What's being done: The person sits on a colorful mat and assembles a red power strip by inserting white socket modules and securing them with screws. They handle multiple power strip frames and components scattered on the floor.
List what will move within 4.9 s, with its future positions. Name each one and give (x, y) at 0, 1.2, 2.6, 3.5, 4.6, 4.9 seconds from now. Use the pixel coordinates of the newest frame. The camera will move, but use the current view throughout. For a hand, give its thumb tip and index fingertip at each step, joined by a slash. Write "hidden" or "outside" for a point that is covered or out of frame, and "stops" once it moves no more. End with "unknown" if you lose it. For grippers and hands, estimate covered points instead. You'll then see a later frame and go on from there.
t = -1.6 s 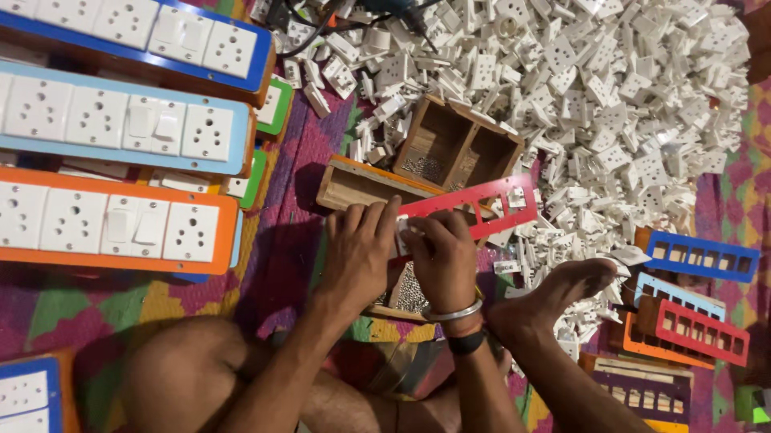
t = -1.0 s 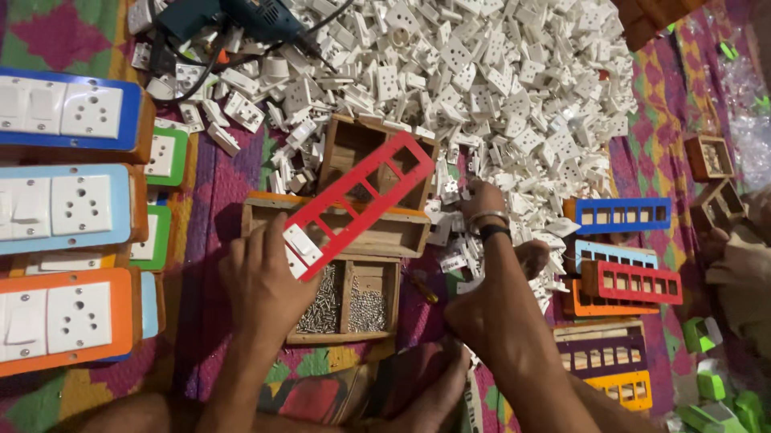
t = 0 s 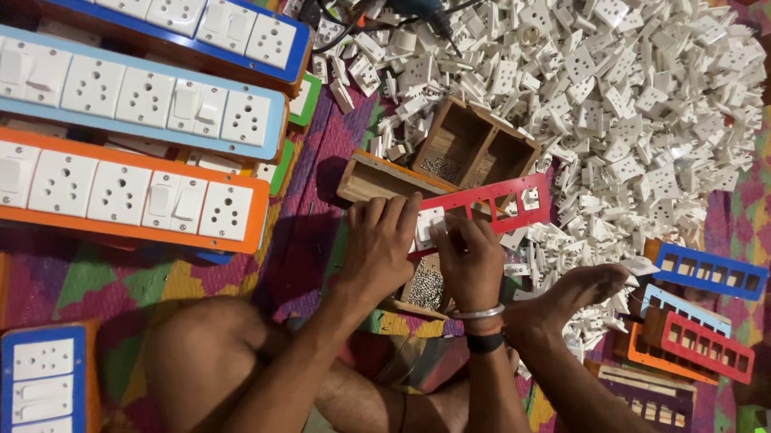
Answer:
red power strip faceplate: (464, 214) (445, 199) (451, 201) (459, 205) (461, 206) (463, 199)
white switch module: (435, 225) (414, 214) (423, 216) stops
left hand: (395, 247)/(413, 195) (403, 232)/(389, 182) (410, 240)/(399, 194) (406, 254)/(394, 196) (406, 260)/(392, 196) (403, 252)/(395, 194)
right hand: (439, 227)/(449, 219) (402, 279)/(404, 272) (437, 234)/(441, 236) (437, 231)/(435, 231) (443, 232)/(437, 235) (441, 226)/(437, 228)

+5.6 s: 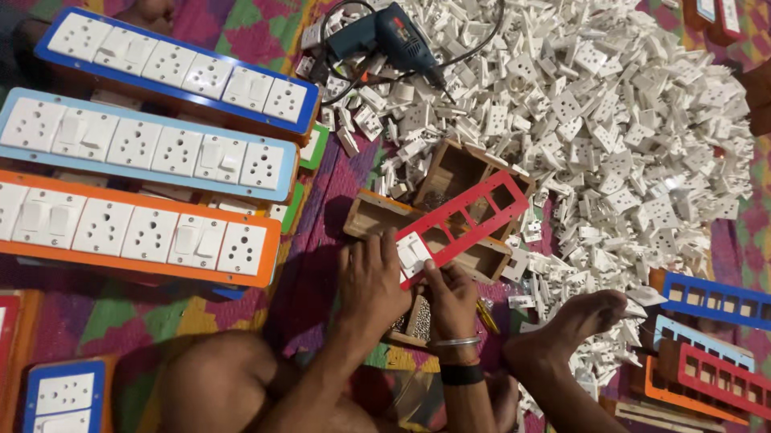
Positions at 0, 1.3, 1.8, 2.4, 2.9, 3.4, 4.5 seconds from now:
red power strip faceplate: (453, 231) (444, 237) (429, 239) (445, 242) (444, 264) (444, 272) (448, 278)
white switch module: (417, 251) (415, 254) (403, 254) (414, 263) (413, 275) (413, 280) (415, 288)
small yellow screwdriver: (487, 315) (487, 315) (476, 302) (456, 291) (437, 303) (426, 303) (424, 308)
left hand: (410, 275)/(389, 227) (401, 280)/(391, 236) (396, 278)/(379, 231) (412, 285)/(395, 237) (408, 302)/(404, 251) (400, 309)/(407, 254) (402, 287)/(410, 262)
right hand: (431, 263)/(428, 262) (427, 267)/(429, 267) (474, 296)/(488, 292) (456, 302)/(455, 288) (436, 313)/(438, 301) (429, 310)/(432, 306) (424, 309)/(426, 310)

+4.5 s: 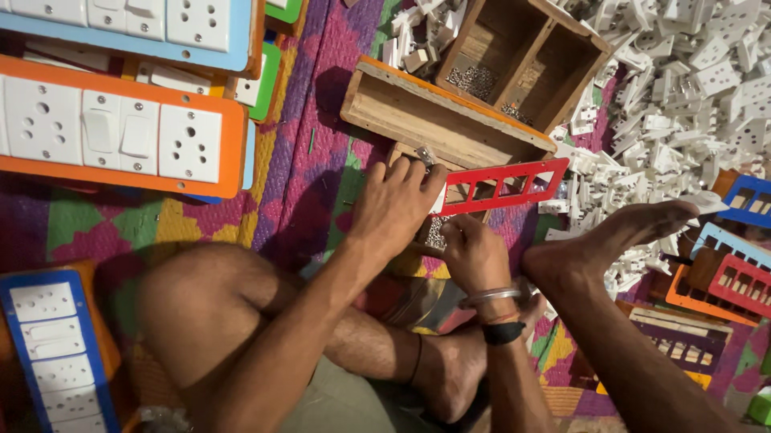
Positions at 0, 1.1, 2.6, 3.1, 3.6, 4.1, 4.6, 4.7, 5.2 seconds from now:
red power strip faceplate: (484, 190) (535, 176) (487, 150) (499, 165) (507, 168) (495, 167) (501, 166) (496, 166) (492, 169)
white switch module: (438, 198) (448, 193) (416, 183) (434, 192) (455, 193) (447, 195) stops
small yellow screwdriver: (447, 226) hidden hidden (522, 278) stops
left hand: (421, 195)/(436, 163) (437, 238)/(430, 134) (409, 230)/(371, 129) (426, 226)/(396, 139) (446, 234)/(430, 144) (437, 228)/(422, 151) (440, 235)/(422, 154) (427, 236)/(423, 154) (426, 238)/(422, 159)
right hand: (446, 224)/(449, 224) (496, 227)/(503, 214) (430, 168)/(435, 163) (459, 234)/(458, 231) (449, 229)/(450, 219) (443, 224)/(449, 219) (448, 217)/(454, 212) (446, 219)/(453, 212) (438, 226)/(448, 207)

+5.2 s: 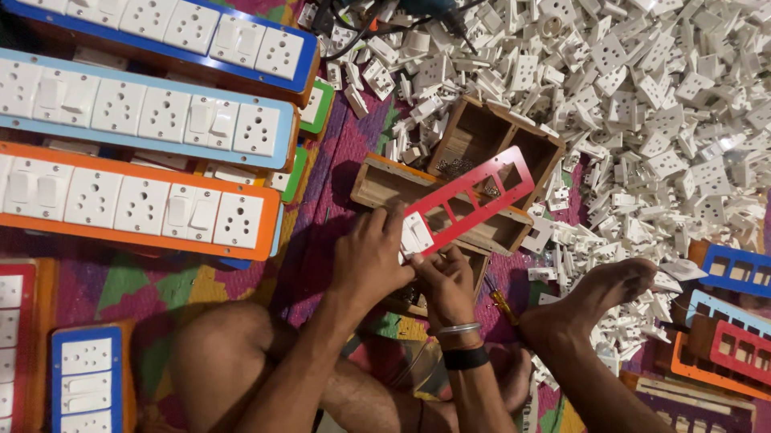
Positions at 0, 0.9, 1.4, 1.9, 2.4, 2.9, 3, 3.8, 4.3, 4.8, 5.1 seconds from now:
red power strip faceplate: (453, 209) (452, 211) (458, 213) (456, 212) (453, 207) (452, 199) (454, 205) (454, 233) (460, 242) stops
white switch module: (419, 232) (421, 233) (418, 236) (418, 237) (407, 238) (409, 232) (409, 240) (421, 245) (423, 253) (427, 260) (427, 258)
small yellow screwdriver: (501, 302) (501, 302) (501, 302) (501, 302) hidden hidden hidden (492, 294) (502, 289) (425, 298) (423, 294)
left hand: (409, 264)/(400, 203) (416, 267)/(402, 203) (423, 251)/(403, 212) (414, 246)/(408, 226) (407, 263)/(391, 228) (400, 281)/(380, 209) (396, 276)/(379, 204) (396, 269)/(404, 219) (400, 269)/(411, 228) (403, 266)/(412, 234) (404, 263)/(412, 234)
right hand: (419, 256)/(426, 242) (423, 253)/(428, 238) (432, 251)/(432, 240) (430, 246)/(430, 242) (421, 235)/(423, 222) (432, 232)/(436, 225) (439, 236)/(445, 229) (495, 296)/(502, 294) (504, 298)/(503, 291) (422, 301)/(427, 291) (423, 300)/(427, 290)

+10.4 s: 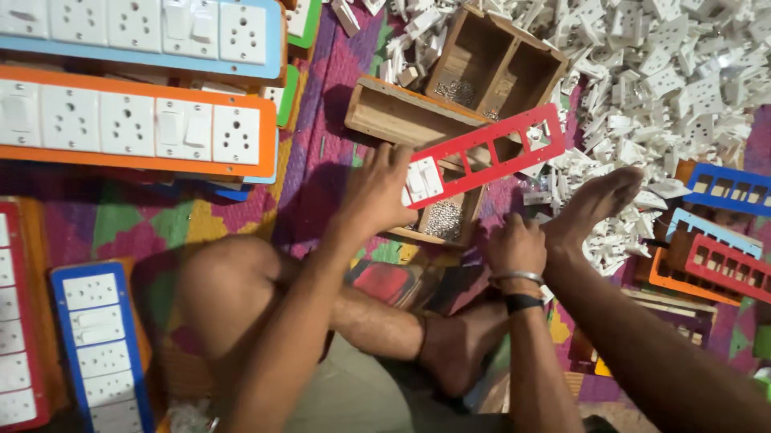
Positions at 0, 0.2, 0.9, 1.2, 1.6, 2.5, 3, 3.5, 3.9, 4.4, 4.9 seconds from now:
red power strip faceplate: (467, 160) (482, 145) (507, 97) (520, 80) (482, 121) (468, 140) (444, 102) (455, 115) (467, 112) (466, 112) (466, 120)
white switch module: (430, 177) (434, 165) (437, 161) (436, 139) (439, 143) (437, 159) (412, 126) (421, 135) (424, 132) (422, 132) (423, 146)
left hand: (412, 208)/(408, 148) (423, 204)/(417, 142) (403, 193)/(439, 155) (434, 195)/(417, 109) (408, 173)/(417, 111) (396, 180)/(417, 134) (399, 164)/(388, 98) (401, 168)/(398, 105) (390, 156)/(403, 105) (388, 154)/(406, 105) (394, 156)/(407, 113)
right hand: (497, 219)/(506, 214) (457, 214)/(458, 212) (403, 216)/(407, 210) (430, 204)/(426, 197) (463, 170)/(460, 161) (442, 149)/(460, 148) (413, 199)/(408, 190) (430, 180)/(430, 184) (424, 148)/(424, 147) (420, 139)/(420, 129) (421, 140)/(432, 138)

